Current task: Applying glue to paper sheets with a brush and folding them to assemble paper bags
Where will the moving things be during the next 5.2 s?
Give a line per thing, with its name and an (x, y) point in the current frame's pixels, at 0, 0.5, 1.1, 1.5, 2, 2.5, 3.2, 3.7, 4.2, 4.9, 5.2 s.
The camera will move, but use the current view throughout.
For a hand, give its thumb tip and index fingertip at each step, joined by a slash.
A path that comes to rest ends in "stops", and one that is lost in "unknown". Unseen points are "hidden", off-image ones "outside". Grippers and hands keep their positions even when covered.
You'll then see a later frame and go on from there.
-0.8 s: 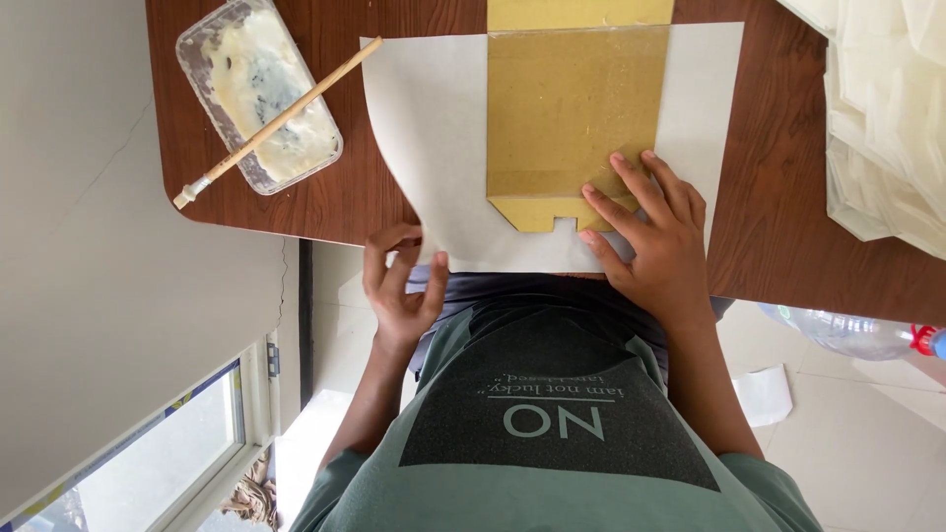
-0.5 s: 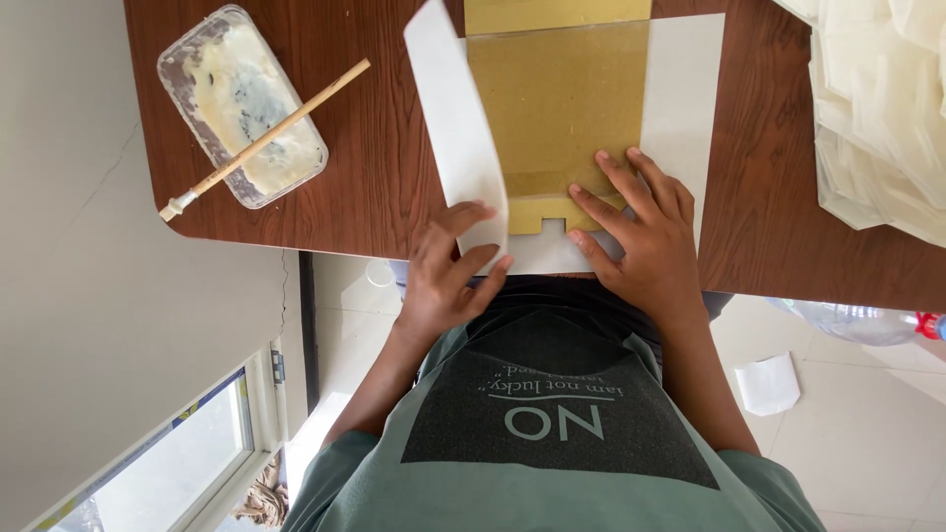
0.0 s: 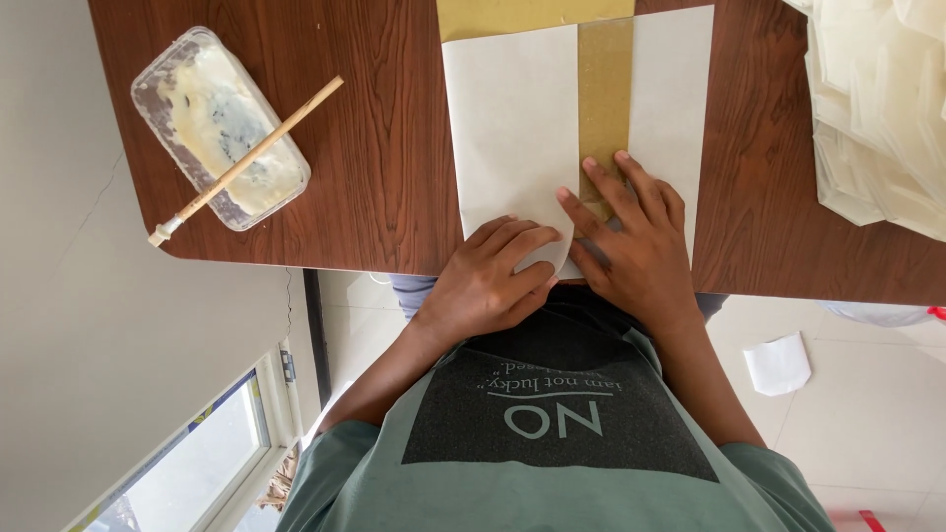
left hand: (556, 270)/(549, 270) (535, 225)/(546, 140) (511, 160)/(533, 112) (502, 149)/(523, 116) (539, 184)/(539, 121) (544, 200)/(548, 95) (545, 201)/(535, 84) (537, 182)/(505, 68) (536, 194)/(501, 71) (537, 179)/(521, 80) (535, 147)/(514, 68)
right hand: (561, 232)/(556, 190) (587, 240)/(563, 199) (588, 218)/(577, 210) (477, 296)/(449, 243) (570, 210)/(546, 178) (563, 158)/(553, 99) (564, 115)/(565, 57) (572, 105)/(561, 59) (608, 64)/(638, 4) (643, 70)/(659, 3) (667, 58)/outside

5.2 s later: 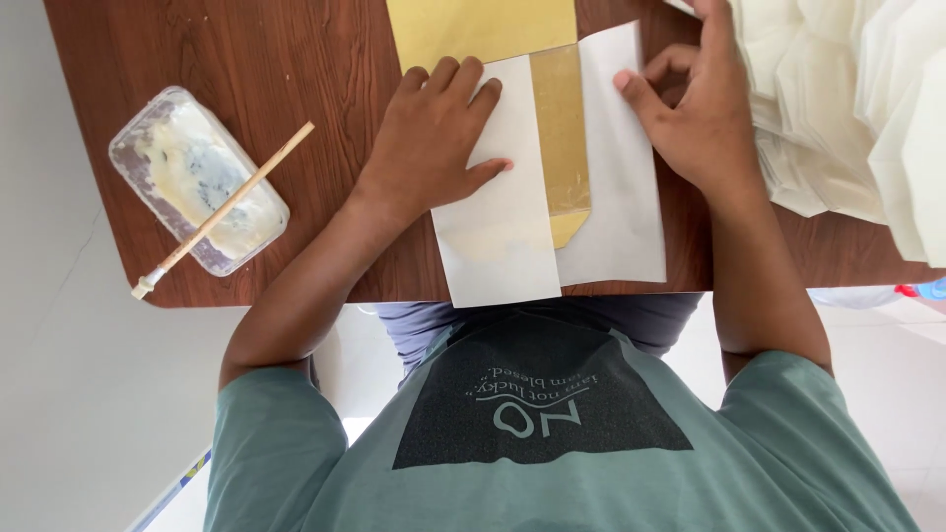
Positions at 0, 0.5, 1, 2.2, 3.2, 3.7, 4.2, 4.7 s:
white paper sheet: (520, 174) (506, 175) (505, 170) (498, 165) (501, 165) (520, 164) (516, 164) (500, 162)
left hand: (509, 165)/(482, 93) (521, 155)/(489, 79) (522, 182)/(506, 56) (528, 168)/(501, 42) (514, 134)/(496, 47) (527, 149)/(494, 38) (532, 150)/(496, 36) (517, 165)/(521, 71)
right hand: (621, 74)/outside (575, 110)/(566, 109) (598, 106)/(561, 46) (524, 186)/(525, 79) (566, 148)/(592, 40) (637, 101)/(661, 134) (613, 104)/(642, 140) (543, 99)/(569, 123)

